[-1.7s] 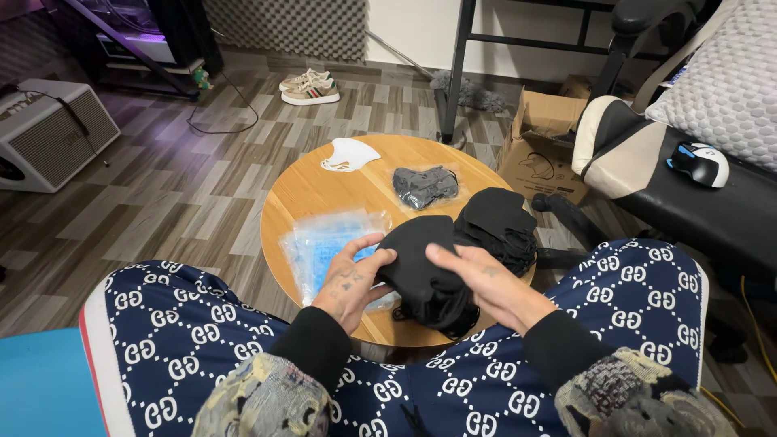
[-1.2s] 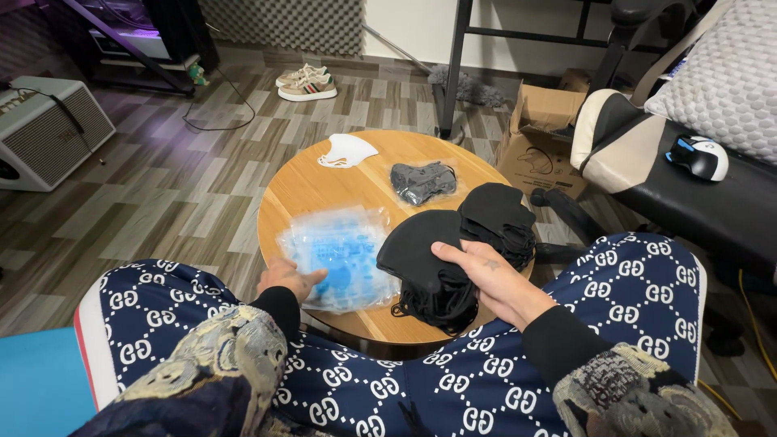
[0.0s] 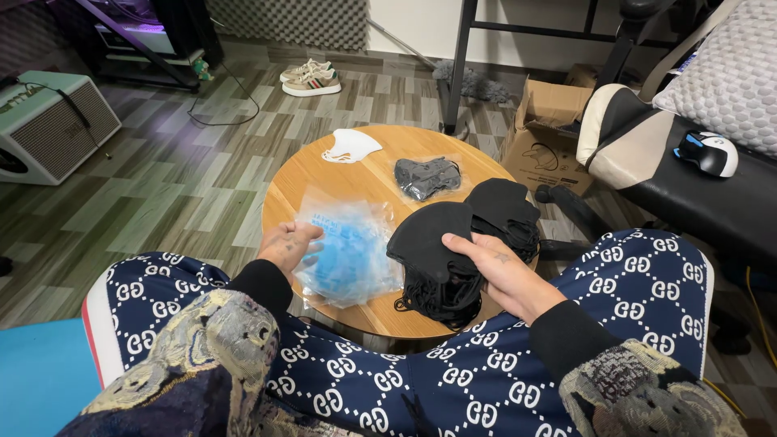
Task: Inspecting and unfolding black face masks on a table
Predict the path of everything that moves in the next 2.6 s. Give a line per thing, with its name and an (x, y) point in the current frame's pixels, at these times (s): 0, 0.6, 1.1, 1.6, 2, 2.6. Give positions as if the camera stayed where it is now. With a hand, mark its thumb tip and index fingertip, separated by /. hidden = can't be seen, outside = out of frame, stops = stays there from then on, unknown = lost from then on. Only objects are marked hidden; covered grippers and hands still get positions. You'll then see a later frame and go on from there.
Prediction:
stack of black face masks: (430, 242) (434, 204) (421, 222) (410, 250) (405, 257) (400, 252)
clear plastic bag: (344, 246) (351, 264) (364, 261) (390, 255) (405, 257) (400, 251)
left hand: (328, 231)/(316, 231) (358, 226)/(351, 228) (388, 242)/(385, 230) (398, 235)/(392, 225) (384, 177)/(364, 148) (392, 233)/(382, 236)
right hand: (464, 241)/(457, 242) (446, 209)/(449, 196) (420, 227)/(426, 218) (427, 240)/(428, 239) (413, 250)/(417, 254) (417, 240)/(409, 242)

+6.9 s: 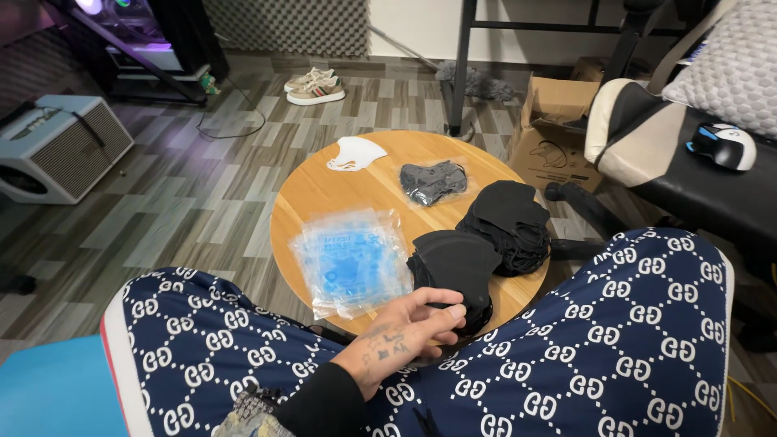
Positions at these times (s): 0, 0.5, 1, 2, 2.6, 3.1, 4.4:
bunch of black face masks: (458, 261) (458, 261) (451, 261) (420, 273) (389, 286) (388, 285) (406, 277)
left hand: (461, 307)/(466, 302) (395, 260)/(398, 261) (372, 271)/(379, 270) (424, 245)/(417, 249) (380, 268)/(383, 274) (375, 271)/(384, 275) (391, 253)/(403, 255)

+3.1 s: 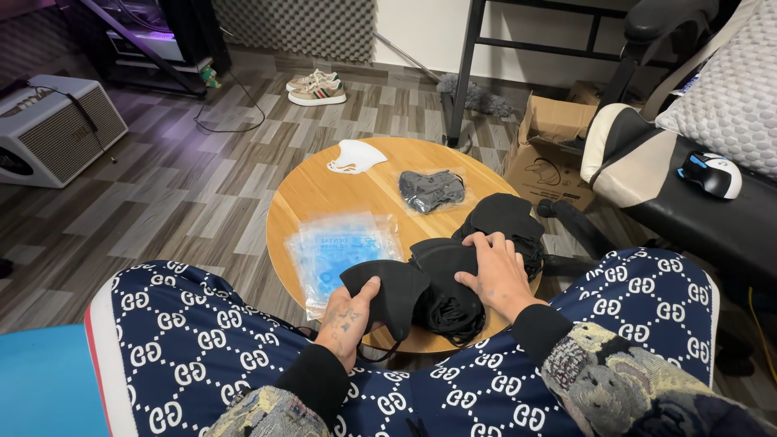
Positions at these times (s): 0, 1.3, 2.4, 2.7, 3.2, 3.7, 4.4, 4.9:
bunch of black face masks: (388, 290) (407, 284) (392, 288) (392, 287) (390, 284) (388, 277) (405, 283) (415, 280)
black face mask: hidden hidden (447, 261) (448, 261) (461, 270) (415, 286) hidden hidden
left hand: (375, 276)/(383, 280) (393, 258)/(403, 261) (377, 267)/(379, 272) (378, 267)/(377, 272) (375, 265)/(376, 271) (388, 256)/(394, 261) (388, 240)/(388, 257) (372, 245)/(384, 235)
right hand: (458, 275)/(466, 247) (427, 250)/(421, 244) (463, 276)/(473, 250) (464, 278)/(473, 251) (482, 245)/(482, 239) (433, 263)/(431, 258) (424, 256)/(423, 250) (435, 252)/(423, 260)

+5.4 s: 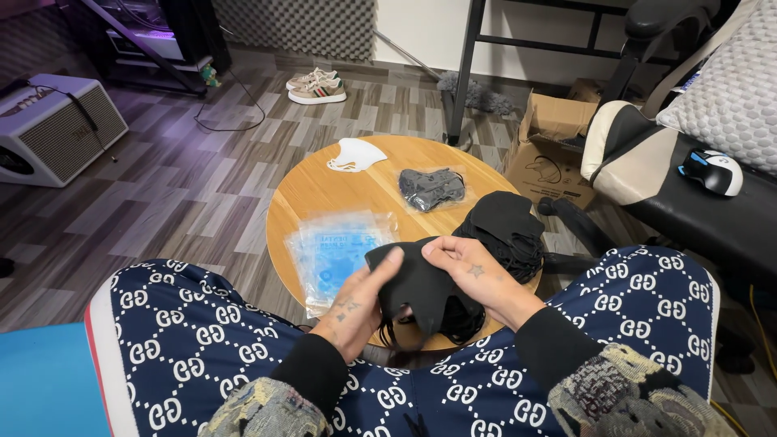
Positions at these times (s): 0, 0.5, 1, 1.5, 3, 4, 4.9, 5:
bunch of black face masks: (413, 278) (400, 275) (395, 275) (394, 274) (408, 275) (412, 271) (390, 272) (390, 273)
left hand: (400, 250)/(406, 256) (393, 262)/(395, 274) (388, 264)/(387, 273) (389, 263)/(385, 273) (397, 249)/(396, 265) (391, 239)/(403, 255) (383, 261)/(380, 271) (382, 261)/(379, 271)
right hand: (426, 249)/(418, 257) (450, 252)/(450, 243) (460, 278)/(467, 246) (472, 248)/(472, 240) (422, 249)/(419, 244) (424, 239)/(414, 252) (460, 280)/(469, 247) (460, 280)/(470, 248)

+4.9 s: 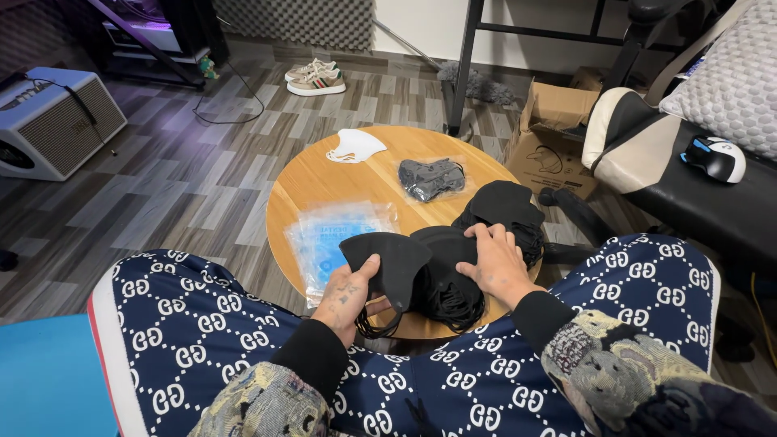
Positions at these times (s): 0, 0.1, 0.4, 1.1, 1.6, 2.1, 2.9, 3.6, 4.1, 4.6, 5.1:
bunch of black face masks: (390, 262) (390, 263) (388, 263) (387, 258) (409, 266) (414, 264) (413, 267) (392, 263) (386, 259) (399, 261) (410, 264)
black face mask: (447, 249) (447, 249) (447, 249) (421, 274) (415, 269) hidden hidden hidden hidden hidden hidden
black face mask: hidden hidden hidden hidden hidden hidden hidden (445, 249) (458, 254) (412, 268) (413, 265)
left hand: (383, 251)/(380, 261) (382, 251)/(379, 261) (381, 251)/(380, 260) (390, 247)/(401, 262) (375, 217)/(404, 249) (370, 228)/(385, 225) (407, 250)/(415, 266) (381, 255)/(378, 263) (372, 251)/(372, 258) (398, 245)/(404, 255) (389, 232)/(398, 249)
right hand: (461, 270)/(469, 238) (461, 270)/(470, 238) (466, 258)/(475, 238) (434, 246)/(430, 242) (427, 238)/(431, 232) (436, 235)/(425, 246) (431, 232)/(424, 246) (460, 269)/(467, 236) (477, 231)/(476, 224) (422, 245)/(425, 238) (427, 242)/(432, 231)

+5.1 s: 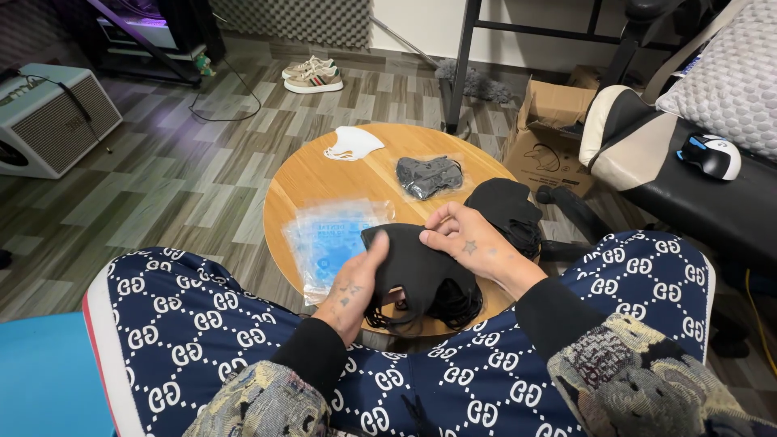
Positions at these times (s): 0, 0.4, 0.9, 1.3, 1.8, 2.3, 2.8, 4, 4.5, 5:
bunch of black face masks: (408, 261) (413, 259) (410, 259) (406, 266) (386, 264) (385, 262) (381, 254) (404, 262) stops
black face mask: hidden hidden hidden hidden (442, 245) (445, 248) (436, 261) (406, 262) hidden hidden
left hand: (387, 229)/(395, 246) (369, 221)/(384, 219) (367, 219)/(384, 221) (400, 253)/(401, 268) (378, 255)/(380, 266) (378, 253)/(381, 264) (383, 245)/(387, 256) (390, 238)/(393, 250) (359, 227)/(380, 223) (405, 251)/(410, 265)
right hand: (424, 238)/(429, 228) (429, 229)/(420, 242) (425, 231)/(420, 250) (415, 231)/(414, 240) (457, 268)/(464, 234) (463, 253)/(470, 235) (452, 231)/(440, 240) (422, 232)/(418, 239) (417, 235)/(407, 258) (421, 229)/(412, 241)

